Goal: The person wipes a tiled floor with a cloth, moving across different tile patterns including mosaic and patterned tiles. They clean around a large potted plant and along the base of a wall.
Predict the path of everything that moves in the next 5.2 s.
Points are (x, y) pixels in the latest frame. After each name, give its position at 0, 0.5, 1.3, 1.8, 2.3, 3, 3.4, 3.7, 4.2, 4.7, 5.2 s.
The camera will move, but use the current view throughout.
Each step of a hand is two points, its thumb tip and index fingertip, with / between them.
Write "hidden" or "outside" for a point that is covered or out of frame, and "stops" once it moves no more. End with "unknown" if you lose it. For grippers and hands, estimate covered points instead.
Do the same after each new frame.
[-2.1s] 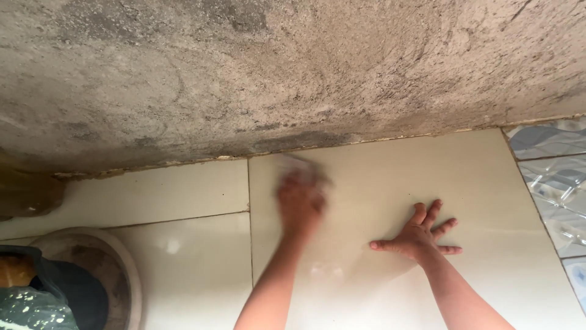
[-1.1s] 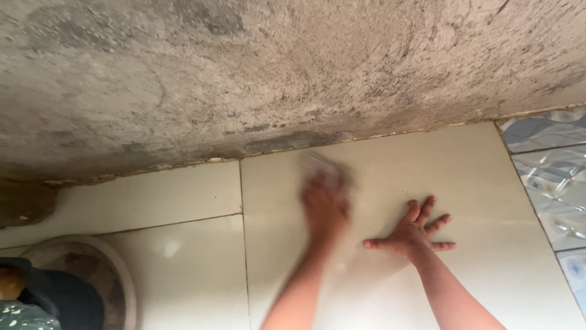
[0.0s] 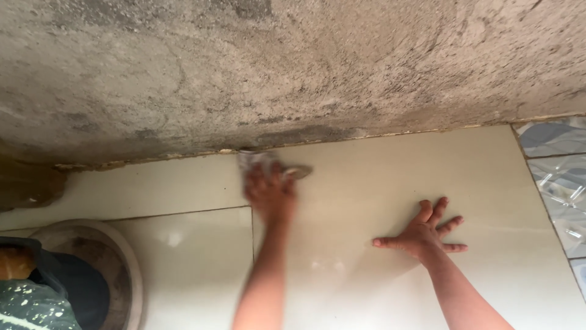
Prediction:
small gray cleaning cloth: (267, 171) (302, 187) (294, 215) (393, 273) (435, 262) (454, 221) (307, 187) (336, 163) (335, 175) (267, 184) (292, 193)
left hand: (291, 177)/(290, 166) (312, 215)/(310, 187) (306, 236)/(301, 211) (379, 297)/(358, 238) (324, 293)/(311, 249) (325, 237)/(299, 202) (298, 228)/(288, 202) (296, 225)/(286, 200) (292, 224)/(277, 199) (287, 224)/(263, 203) (291, 222)/(263, 202)
right hand: (373, 242)/(426, 198) (374, 243)/(427, 198) (377, 244)/(430, 205) (368, 253)/(390, 223) (406, 277)/(412, 243) (424, 223)/(427, 206) (291, 211)/(282, 195) (322, 177)/(315, 163) (323, 190)/(322, 173) (265, 207)/(248, 193) (290, 223)/(272, 205)

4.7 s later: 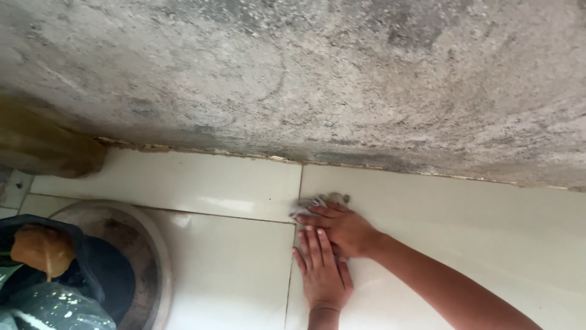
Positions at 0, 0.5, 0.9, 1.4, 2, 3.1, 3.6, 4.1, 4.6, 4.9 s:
small gray cleaning cloth: (320, 209) (349, 224) (338, 193) (417, 205) (443, 206) (502, 236) (358, 185) (321, 176) (326, 177) (389, 231)
left hand: (338, 257)/(315, 230) (345, 256)/(317, 230) (350, 258)/(320, 230) (340, 254)/(325, 227) (340, 256)/(326, 228) (361, 255)/(332, 223) (353, 254)/(322, 223) (350, 251)/(317, 221) (350, 249)/(316, 222) (340, 246)/(322, 221)
right hand: (316, 234)/(299, 216) (342, 257)/(325, 234) (326, 221)/(318, 200) (399, 211)/(404, 193) (431, 214)/(424, 200) (477, 228)/(491, 213) (343, 213)/(332, 194) (312, 201)/(302, 182) (318, 206)/(306, 189) (382, 257)/(365, 237)

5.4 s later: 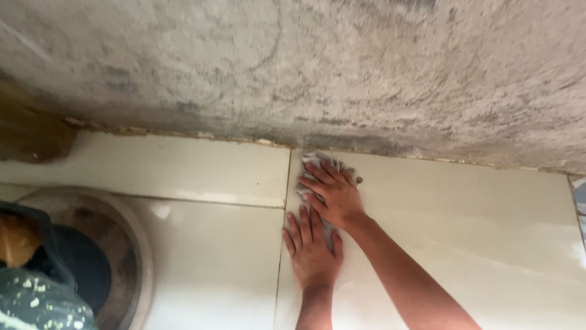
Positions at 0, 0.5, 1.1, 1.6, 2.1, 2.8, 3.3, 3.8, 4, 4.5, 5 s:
small gray cleaning cloth: (325, 177) (422, 189) (454, 183) (392, 200) (531, 208) outside (539, 211) (473, 187) (551, 187) (488, 229) (568, 229)
left hand: (334, 232)/(310, 208) (335, 231)/(312, 207) (341, 231)/(318, 206) (337, 226)/(314, 201) (334, 226)/(314, 204) (401, 237)/(387, 209) (467, 232)/(452, 204) (458, 231)/(447, 202) (456, 230)/(449, 201) (458, 227)/(453, 201) (469, 231)/(458, 205)
right hand: (306, 197)/(302, 178) (400, 192)/(406, 176) (438, 193)/(439, 174) (365, 229)/(365, 200) (504, 203)/(513, 186) (553, 230)/(553, 211) (493, 220)/(487, 201) (455, 212)/(448, 195) (537, 194)/(524, 183) (476, 252)/(466, 228) (530, 245)/(541, 221)

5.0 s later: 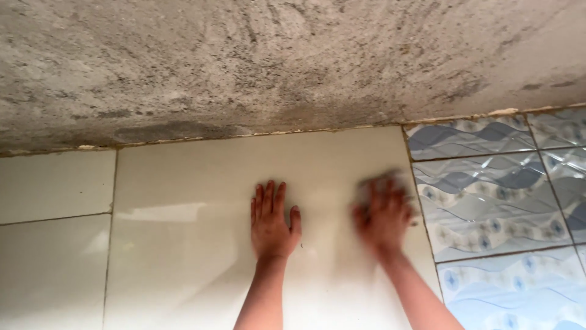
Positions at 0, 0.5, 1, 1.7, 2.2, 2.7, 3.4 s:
small gray cleaning cloth: (387, 194) (398, 203) (387, 170) (428, 161) (282, 160) (431, 156) (413, 169)
left hand: (293, 208)/(282, 184) (293, 210)/(285, 185) (291, 206)/(286, 187) (280, 206)/(280, 185) (275, 208)/(260, 181) (275, 206)/(267, 184) (275, 206)/(270, 187)
right hand: (358, 214)/(367, 189) (354, 223)/(367, 193) (355, 177)/(365, 153) (374, 163)/(373, 143) (268, 183)/(256, 166) (409, 162)/(411, 142) (385, 195)/(381, 173)

